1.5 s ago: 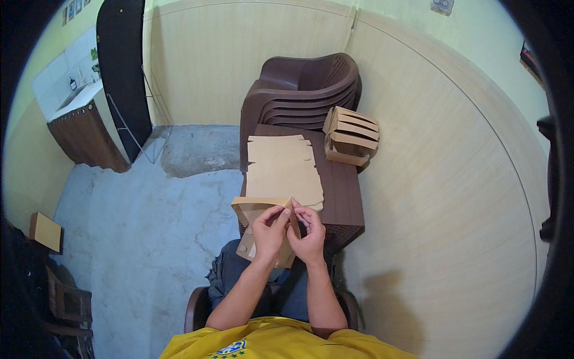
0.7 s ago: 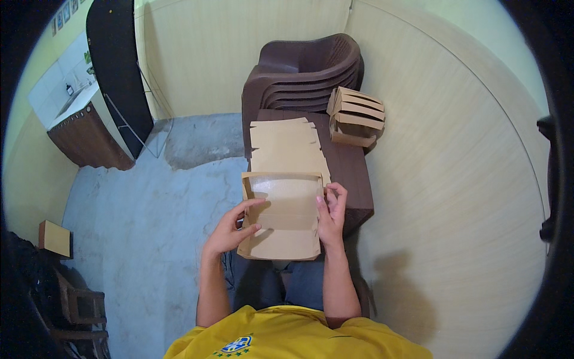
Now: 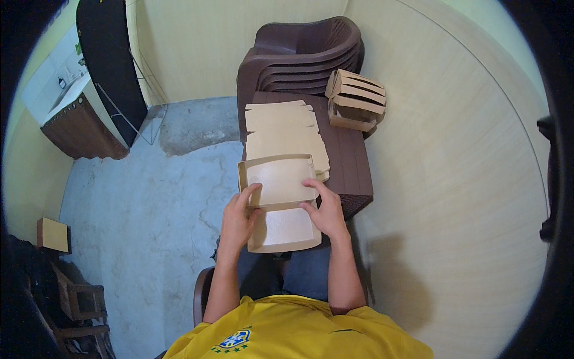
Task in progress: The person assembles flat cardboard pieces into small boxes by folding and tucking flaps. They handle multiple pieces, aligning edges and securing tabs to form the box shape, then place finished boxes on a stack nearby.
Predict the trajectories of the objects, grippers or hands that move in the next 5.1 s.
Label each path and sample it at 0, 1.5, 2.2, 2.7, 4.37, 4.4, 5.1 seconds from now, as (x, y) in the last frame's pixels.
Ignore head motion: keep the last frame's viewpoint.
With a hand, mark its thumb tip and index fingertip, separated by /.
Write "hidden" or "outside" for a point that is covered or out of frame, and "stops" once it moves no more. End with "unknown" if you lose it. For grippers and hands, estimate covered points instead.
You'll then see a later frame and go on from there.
folded cardboard clamshell box: (280, 204) (289, 122) (304, 126) (284, 133) (284, 135) (285, 134) (289, 134)
stack of nested cardboard boxes: (356, 101) (357, 96) (348, 75) (309, 100) (315, 107) stops
left hand: (259, 211)/(258, 185) (266, 136)/(263, 132) (304, 160)/(266, 125) (307, 158)/(266, 120) (307, 154)/(282, 126) (307, 153)/(282, 126) (309, 159)/(281, 124)
right hand: (302, 206)/(304, 179) (348, 127)/(351, 115) (350, 120)/(346, 113) (321, 144)/(316, 138) (330, 154)/(318, 143) (330, 154)/(319, 143) (338, 151)/(327, 139)

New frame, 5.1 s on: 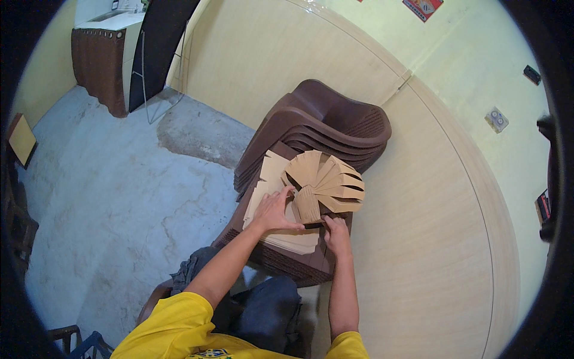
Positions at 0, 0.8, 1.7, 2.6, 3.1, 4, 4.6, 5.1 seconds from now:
stack of nested cardboard boxes: (324, 187) (323, 190) (322, 194) (325, 197) (357, 196) (359, 190) stops
left hand: (302, 229)/(291, 186) (300, 235)/(287, 182) (295, 230)/(289, 199) (298, 236)/(289, 202) (288, 217)/(286, 206) (282, 216)/(281, 205) (271, 239)/(274, 227) (274, 230)/(276, 224)
right hand: (327, 230)/(322, 216) (317, 229)/(317, 217) (298, 223)/(303, 221) (311, 233)/(312, 224) (337, 219)/(336, 213) (302, 232)/(312, 221) (310, 235)/(314, 229) (310, 239)/(313, 232)

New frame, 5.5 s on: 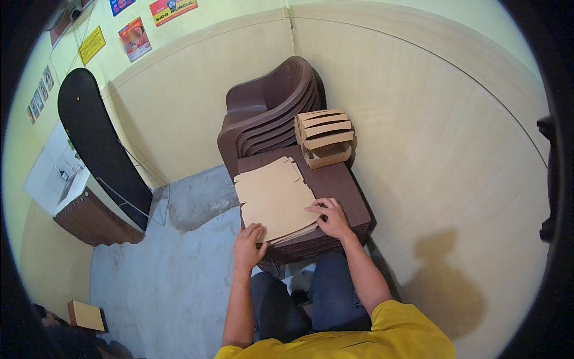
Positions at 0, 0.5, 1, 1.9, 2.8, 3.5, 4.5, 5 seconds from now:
die-cut cardboard box blank: (274, 198) (275, 196) (271, 196) (273, 198) (267, 199) (264, 214) stops
left hand: (266, 242)/(263, 229) (279, 234)/(271, 231) (272, 222)/(273, 215) (273, 229)/(271, 219) (273, 233)/(263, 221) (306, 246)/(297, 215) (301, 214)/(289, 215) (305, 221)/(292, 213)
right hand: (316, 219)/(309, 210) (293, 226)/(292, 224) (290, 216)/(294, 198) (306, 207)/(321, 185) (309, 205)/(314, 196) (312, 225)/(305, 210) (311, 219)/(313, 210) (312, 217)/(314, 205)

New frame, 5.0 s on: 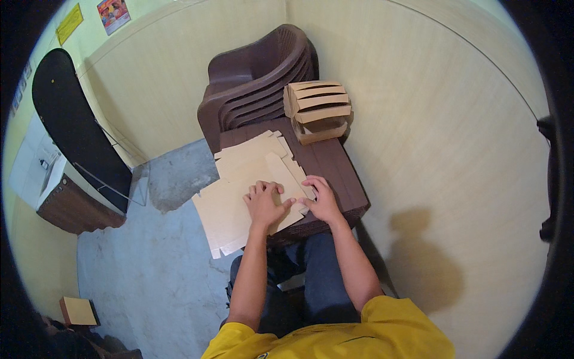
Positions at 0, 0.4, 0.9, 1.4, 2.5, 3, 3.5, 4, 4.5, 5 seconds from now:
die-cut cardboard box blank: (248, 199) (248, 199) (256, 181) (254, 180) (251, 183) stops
left hand: (294, 202)/(279, 193) (294, 199)/(280, 181) (276, 209)/(280, 194) (293, 196)/(289, 181) (295, 195)/(291, 187) (282, 183)/(271, 171) (282, 189)/(268, 169) (280, 187)/(266, 165) (277, 184)/(271, 181) (283, 191)/(272, 184)
right hand: (302, 198)/(304, 185) (311, 192)/(308, 184) (299, 194)/(306, 181) (299, 196)/(302, 178) (303, 190)/(311, 187) (307, 184)/(309, 179) (291, 190)/(302, 179) (279, 187)/(290, 181) (288, 184)/(290, 182) (290, 185)/(301, 176)

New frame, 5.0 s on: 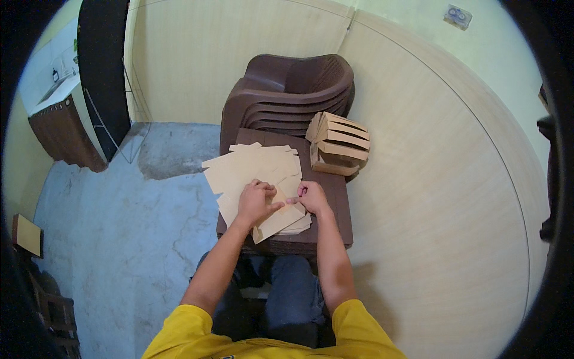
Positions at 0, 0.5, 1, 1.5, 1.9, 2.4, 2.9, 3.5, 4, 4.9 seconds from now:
die-cut cardboard box blank: (254, 188) (252, 188) (255, 187) (253, 192) (260, 191) (261, 189) (244, 198) (241, 196) (249, 194) (267, 207)
left hand: (281, 205)/(273, 194) (282, 207)/(273, 195) (280, 191)/(267, 178) (268, 244)/(258, 231) (247, 236)/(240, 231) (245, 218)/(241, 212) (275, 221)/(282, 211) (274, 209)/(274, 194) (278, 247)/(278, 214) (237, 232)/(237, 226)
right hand: (287, 201)/(301, 197) (277, 185)/(289, 186) (292, 215)/(307, 202) (289, 205)/(295, 194) (291, 219)/(294, 212) (286, 214)/(298, 213) (282, 197)/(294, 190) (285, 185)/(295, 190) (301, 206)/(297, 193) (302, 241)/(305, 210)

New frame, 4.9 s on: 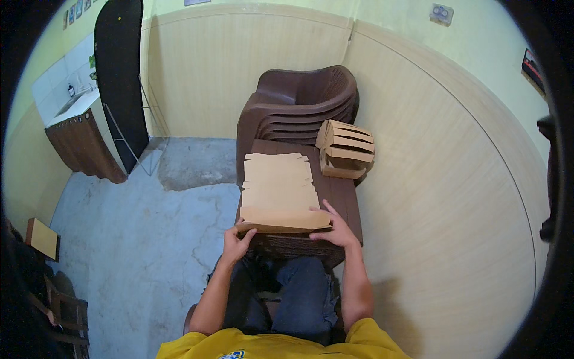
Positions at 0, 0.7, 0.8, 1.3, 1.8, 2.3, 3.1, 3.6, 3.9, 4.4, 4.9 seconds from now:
die-cut cardboard box blank: (281, 206) (278, 204) (277, 205) (266, 209) (269, 209) (264, 207) (268, 206) (277, 205) (274, 204) (260, 200) (251, 202)
left hand: (253, 230)/(253, 225) (255, 212)/(242, 205) (254, 212)/(241, 203) (282, 224)/(276, 214) (283, 207)/(284, 193) (276, 202)/(275, 189) (274, 194)/(262, 187) (279, 213)/(283, 202) (277, 212)/(278, 203) (275, 216)/(271, 198) (204, 198)/(203, 187)
right hand: (313, 237)/(316, 208) (299, 215)/(312, 203) (297, 213)/(312, 199) (297, 197)/(307, 196) (285, 227)/(294, 229) (290, 204)/(303, 204) (275, 226)/(294, 204) (307, 209)/(304, 200) (320, 196)/(303, 194) (275, 212)/(275, 199) (263, 221)/(265, 204)

